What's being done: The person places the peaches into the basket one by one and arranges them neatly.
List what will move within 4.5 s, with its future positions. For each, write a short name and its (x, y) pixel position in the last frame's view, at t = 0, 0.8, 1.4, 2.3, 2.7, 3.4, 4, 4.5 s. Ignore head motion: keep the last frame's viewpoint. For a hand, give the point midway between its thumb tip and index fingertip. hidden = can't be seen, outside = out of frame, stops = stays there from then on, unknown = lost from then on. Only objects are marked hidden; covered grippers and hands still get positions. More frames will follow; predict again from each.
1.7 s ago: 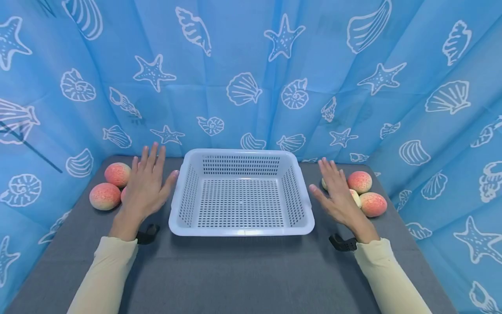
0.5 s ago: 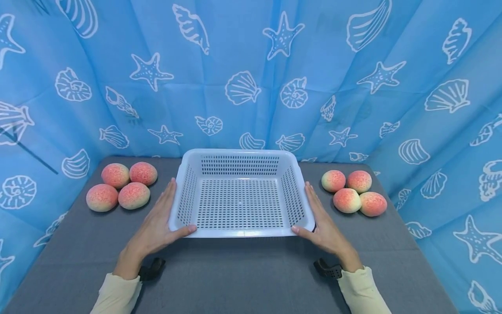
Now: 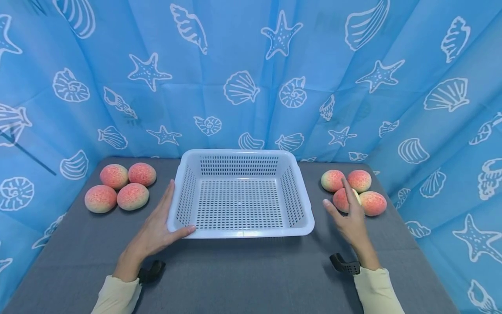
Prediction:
pink and yellow peach: (373, 203) (373, 203) (372, 203) (376, 200) (378, 196) (378, 179) (334, 152) (278, 144)
right hand: (339, 190) (394, 195) (383, 199) (388, 196) (389, 193) (390, 176) (345, 148) (287, 141)

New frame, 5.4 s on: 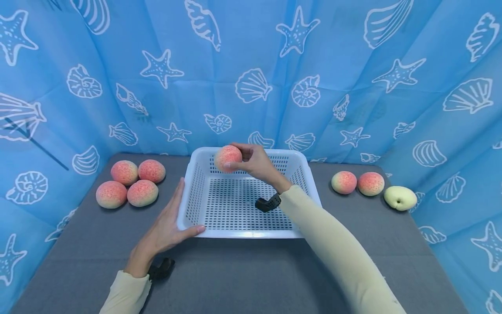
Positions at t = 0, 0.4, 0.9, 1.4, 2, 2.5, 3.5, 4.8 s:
pink and yellow peach: (228, 159) (218, 167) (216, 181) (219, 181) (220, 180) (215, 180) stops
right hand: (231, 156) (220, 165) (217, 178) (221, 180) (223, 181) (217, 180) (268, 153) (406, 172)

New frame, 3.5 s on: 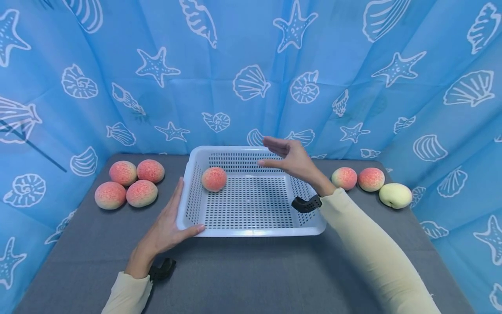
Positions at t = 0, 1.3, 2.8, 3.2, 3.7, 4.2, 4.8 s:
peach with pale yellow underside: (395, 195) (395, 195) (396, 194) (396, 194) (398, 194) (423, 180) (421, 171)
right hand: (267, 151) (406, 168) (400, 192) (403, 192) (404, 192) (427, 179) (426, 170)

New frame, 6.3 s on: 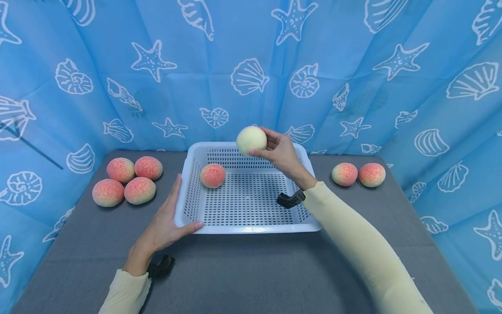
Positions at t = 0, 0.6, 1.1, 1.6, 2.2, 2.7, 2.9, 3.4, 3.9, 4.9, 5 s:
peach with pale yellow underside: (252, 141) (239, 163) (238, 172) (238, 176) (244, 177) (238, 175) stops
right hand: (258, 139) (242, 162) (239, 171) (239, 177) (244, 176) (239, 175) (241, 174) (243, 173) (251, 156) (316, 154) (319, 155)

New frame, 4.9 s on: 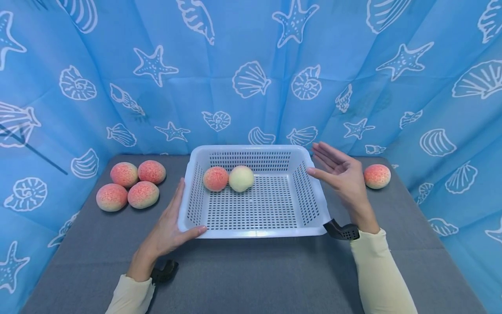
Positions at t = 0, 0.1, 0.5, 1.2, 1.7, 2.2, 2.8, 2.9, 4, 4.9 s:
pink and yellow peach: (347, 176) (347, 176) (347, 176) (347, 176) (348, 176) (348, 176) (349, 175) (350, 174) (364, 152) (300, 148)
right hand: (319, 157) (322, 157) (339, 155) (366, 160) (359, 170) (355, 172) (358, 172) (359, 171) (370, 150) (306, 147)

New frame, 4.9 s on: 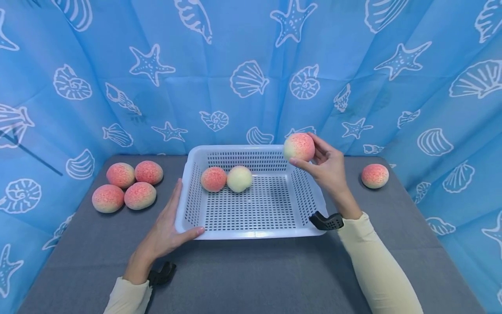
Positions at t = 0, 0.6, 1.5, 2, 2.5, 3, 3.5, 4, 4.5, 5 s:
pink and yellow peach: (299, 148) (267, 155) (263, 175) stops
right hand: (304, 147) (271, 151) (265, 174) (265, 180) (266, 180) (266, 182) (270, 170) (290, 155) (326, 158) (345, 161)

